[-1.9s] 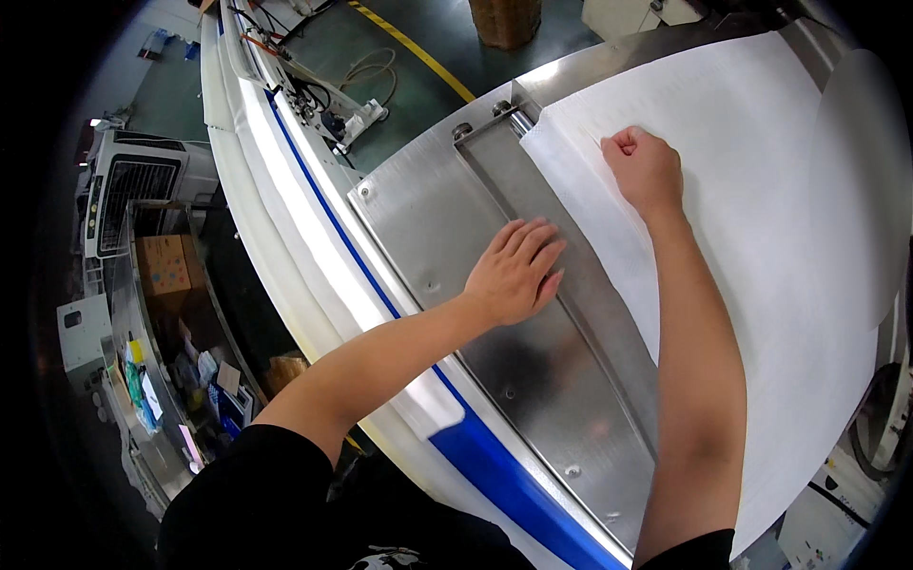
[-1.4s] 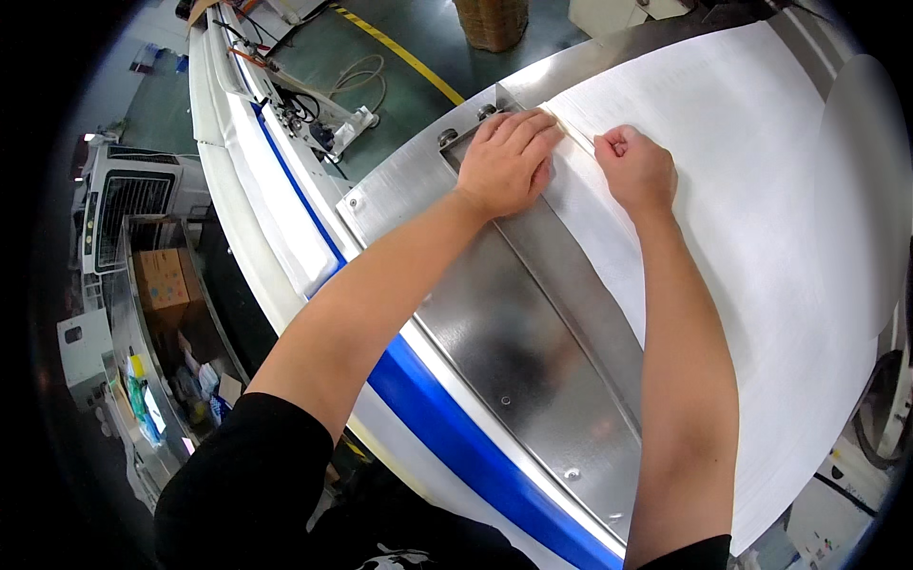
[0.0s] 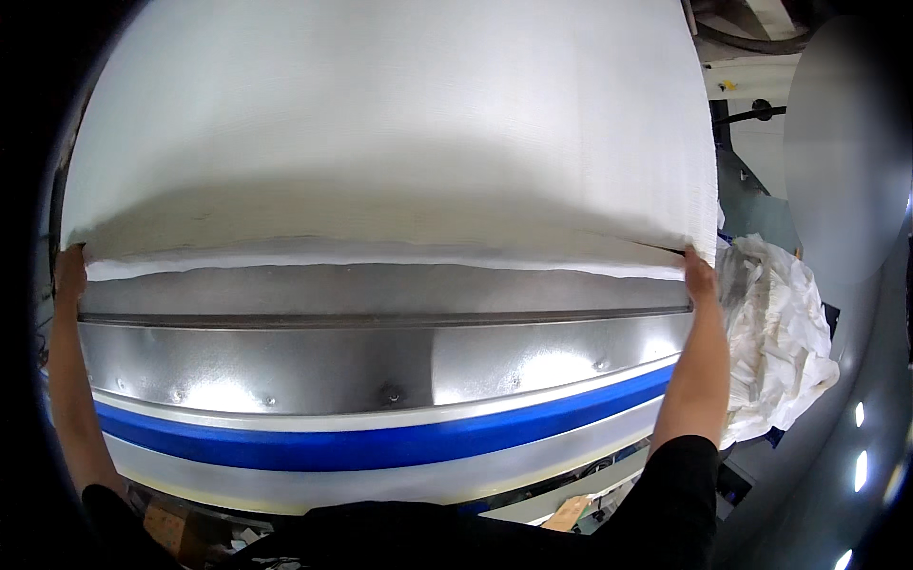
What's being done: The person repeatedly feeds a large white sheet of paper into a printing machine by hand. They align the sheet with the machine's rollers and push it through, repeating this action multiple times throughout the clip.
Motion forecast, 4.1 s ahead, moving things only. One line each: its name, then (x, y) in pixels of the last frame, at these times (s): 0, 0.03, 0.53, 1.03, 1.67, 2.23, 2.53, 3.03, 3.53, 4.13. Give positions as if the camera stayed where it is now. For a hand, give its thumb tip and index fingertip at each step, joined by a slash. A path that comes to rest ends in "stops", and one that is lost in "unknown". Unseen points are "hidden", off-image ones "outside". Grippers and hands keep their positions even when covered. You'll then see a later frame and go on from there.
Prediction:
long stack of folded white paper: (388, 248) (401, 250) (362, 237) (349, 386) (310, 439) (369, 450) (354, 448) (284, 432) stops
left hand: (73, 255)/(76, 247) (77, 251)/(80, 243) (76, 264)/(84, 251) (95, 403)/(100, 390) (109, 407)/(110, 407) (150, 366)/(147, 356) (186, 367)/(182, 356) (195, 403)/(187, 390) (173, 351)/(163, 336) (145, 295)/(130, 277)
right hand: (685, 249)/(685, 251) (691, 260)/(691, 259) (730, 292)/(726, 274) (720, 379)/(716, 363) (687, 407)/(691, 409) (648, 423)/(654, 406) (625, 421)/(632, 400) (575, 400)/(584, 398) (496, 375)/(509, 369) (116, 224)/(127, 216)

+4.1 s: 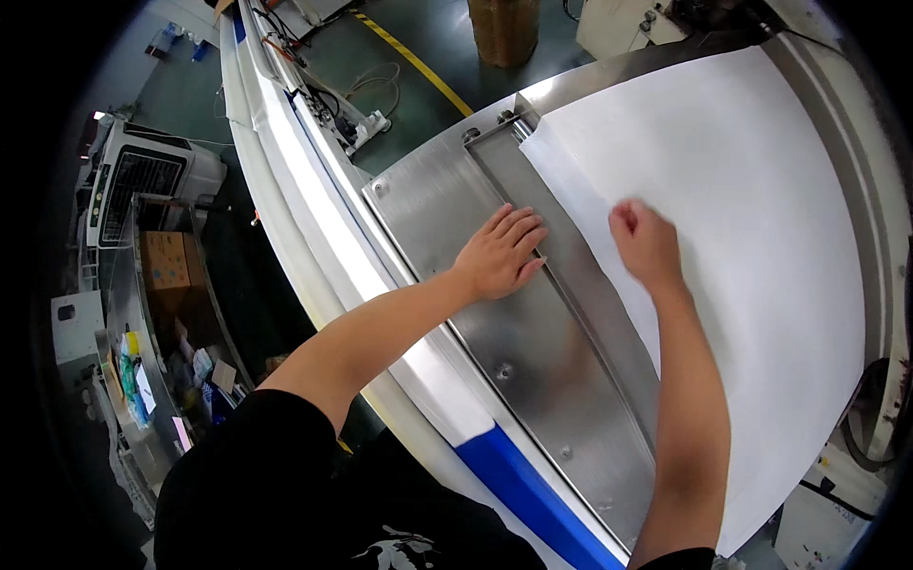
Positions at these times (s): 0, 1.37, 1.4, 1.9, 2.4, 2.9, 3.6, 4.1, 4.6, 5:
long stack of folded white paper: hidden (617, 238) (618, 237) (617, 237) (601, 296) (595, 367) (608, 373) (518, 433) (468, 449) (476, 443)
left hand: (539, 260)/(544, 229) (548, 160)/(565, 139) (547, 161)/(564, 140) (546, 164)/(559, 144) (503, 151)/(534, 138) (468, 90)/(477, 90) (479, 89)/(491, 93) (336, 193)/(350, 191) (323, 262)/(326, 253) (324, 188)/(320, 183)
right hand: (618, 216)/(620, 221) (604, 148)/(606, 154) (604, 148)/(606, 154) (602, 147)/(606, 153) (702, 401)/(698, 407) (729, 519)/(717, 525) (717, 564)/(724, 556) outside outside outside

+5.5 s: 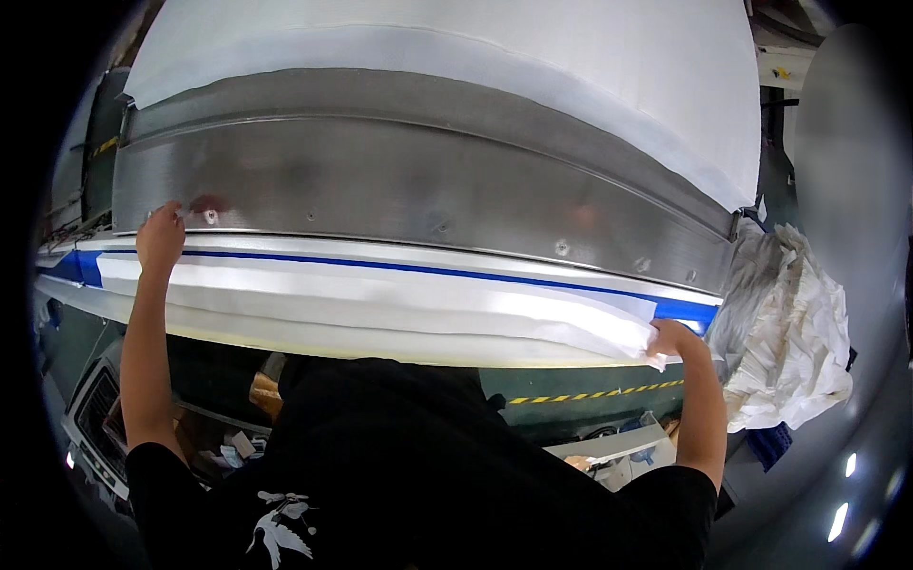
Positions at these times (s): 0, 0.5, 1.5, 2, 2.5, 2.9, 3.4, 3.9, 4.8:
long stack of folded white paper: (385, 299) (317, 291) (317, 291) (317, 291) (317, 291) hidden hidden hidden hidden
long stack of folded white paper: hidden hidden hidden hidden (233, 57) (286, 55) (357, 64) (458, 115) (341, 220)
left hand: (174, 218)/(175, 207) (170, 224)/(169, 214) (201, 131)/(189, 115) (198, 132)/(188, 115) (155, 90)/(143, 71) (156, 111)/(153, 95) (149, 109)/(160, 90) (119, 122)/(121, 119) (100, 246)/(106, 233)
right hand: (650, 350)/(651, 330) (610, 325)/(617, 317) (173, 57)/(184, 51) (167, 52)/(179, 47) (169, 50)/(180, 44) (179, 65)/(193, 62) (639, 107)/(641, 132) (730, 201)/(731, 200) (752, 312)/(749, 298)

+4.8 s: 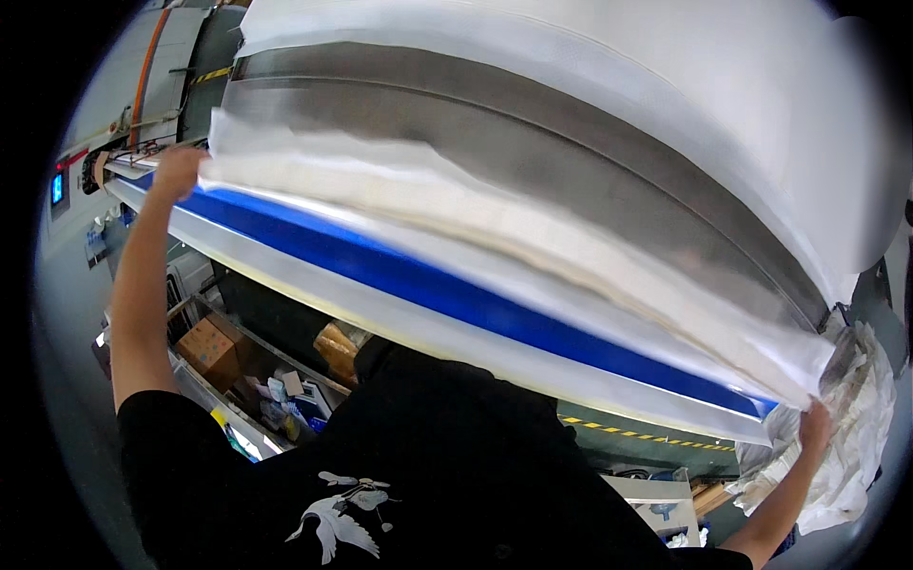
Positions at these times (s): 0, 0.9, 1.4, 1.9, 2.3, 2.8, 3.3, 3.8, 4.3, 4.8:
long stack of folded white paper: (499, 235) (455, 293) (514, 322) (514, 325) (464, 313) stops
left hand: (195, 169)/(206, 157) (209, 173)/(209, 175) (539, 307)/(555, 298) (649, 364)/(620, 350) (580, 268)/(565, 260) (524, 308)/(521, 296) (544, 352)/(544, 332) (560, 371)/(569, 374) (556, 367)/(568, 376) (553, 373)/(581, 365)
right hand: (811, 416)/(813, 401) (750, 446)/(752, 448) (737, 436)/(738, 438) (697, 431)/(702, 410) (679, 395)/(683, 388) (622, 343)/(618, 320) (607, 331)/(583, 287) (557, 367)/(567, 292) (541, 374)/(556, 293) (542, 360)/(556, 288)

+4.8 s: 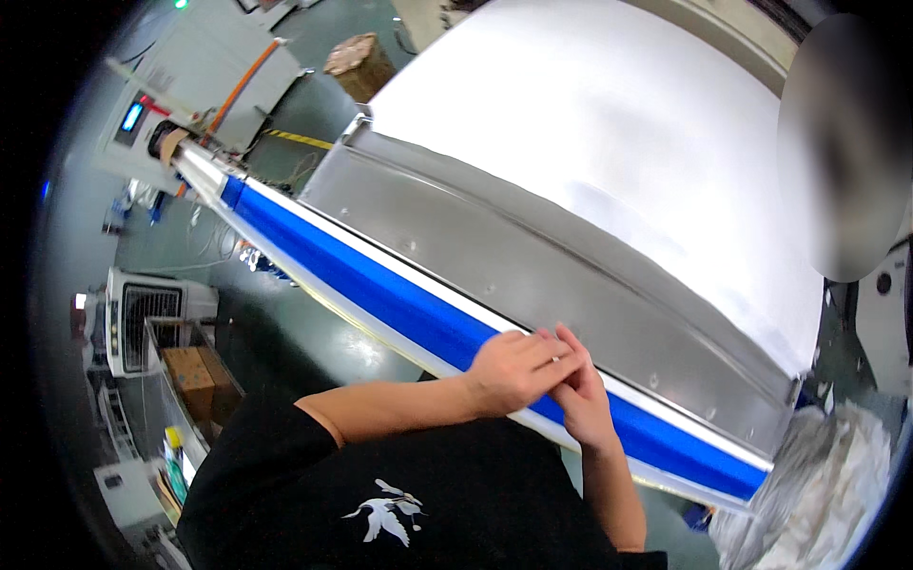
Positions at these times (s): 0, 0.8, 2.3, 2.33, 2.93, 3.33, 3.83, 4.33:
long stack of folded white paper: hidden hidden hidden hidden (472, 154) (468, 162) (488, 181) (569, 230)
left hand: (556, 372)/(577, 355) (444, 264)/(450, 250) (411, 179)/(409, 159) (408, 174)/(407, 153) (390, 134)/(394, 121) (382, 144)/(384, 131) (372, 148)/(385, 124) (362, 130)/(371, 128)
right hand: (545, 379)/(558, 326) (497, 299)/(499, 291) (413, 104)/(421, 107) (412, 104)/(420, 107) (416, 103)/(423, 105) (414, 102)/(420, 105) (491, 153)/(506, 164) (747, 294)/(745, 320)

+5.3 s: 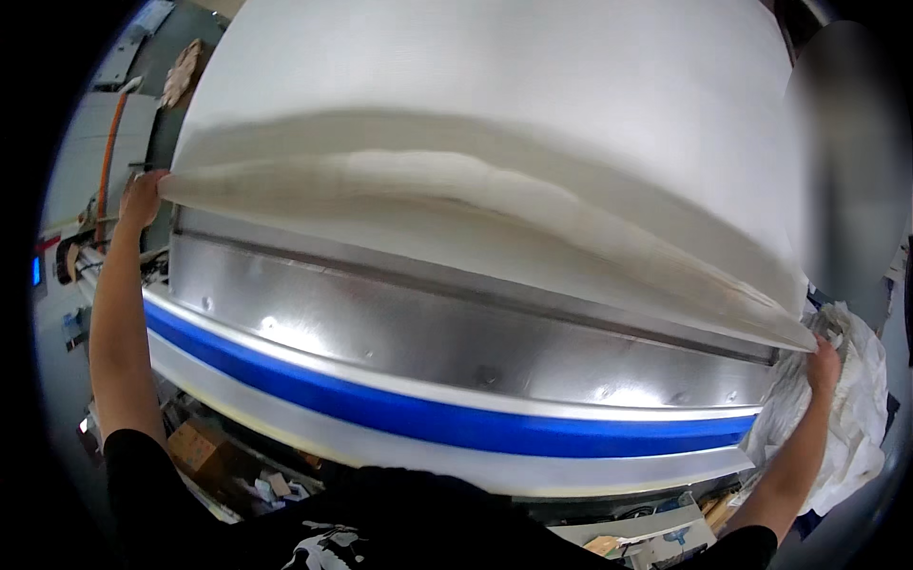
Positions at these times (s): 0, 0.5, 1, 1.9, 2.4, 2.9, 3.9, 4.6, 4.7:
long stack of folded white paper: (478, 214) (433, 398) (399, 399) (389, 389) (389, 389) (389, 389) (389, 389) hidden hidden
long stack of folded white paper: hidden hidden hidden hidden hidden hidden (261, 144) (304, 164) (334, 166)
left hand: (150, 183)/(162, 171) (174, 335)/(185, 326) (183, 321)/(179, 319) (224, 295)/(226, 279) (250, 218)/(238, 201) (255, 222)/(240, 203) (212, 158)/(201, 140) (202, 192)/(201, 164) (201, 189)/(210, 157)
right hand: (813, 351)/(814, 334) (759, 447)/(757, 441) (733, 468)/(734, 469) (671, 443)/(681, 441) (507, 302)/(519, 298) (219, 127)/(229, 120) (227, 115)/(236, 110) (337, 156)/(363, 152) (514, 171)/(535, 181)

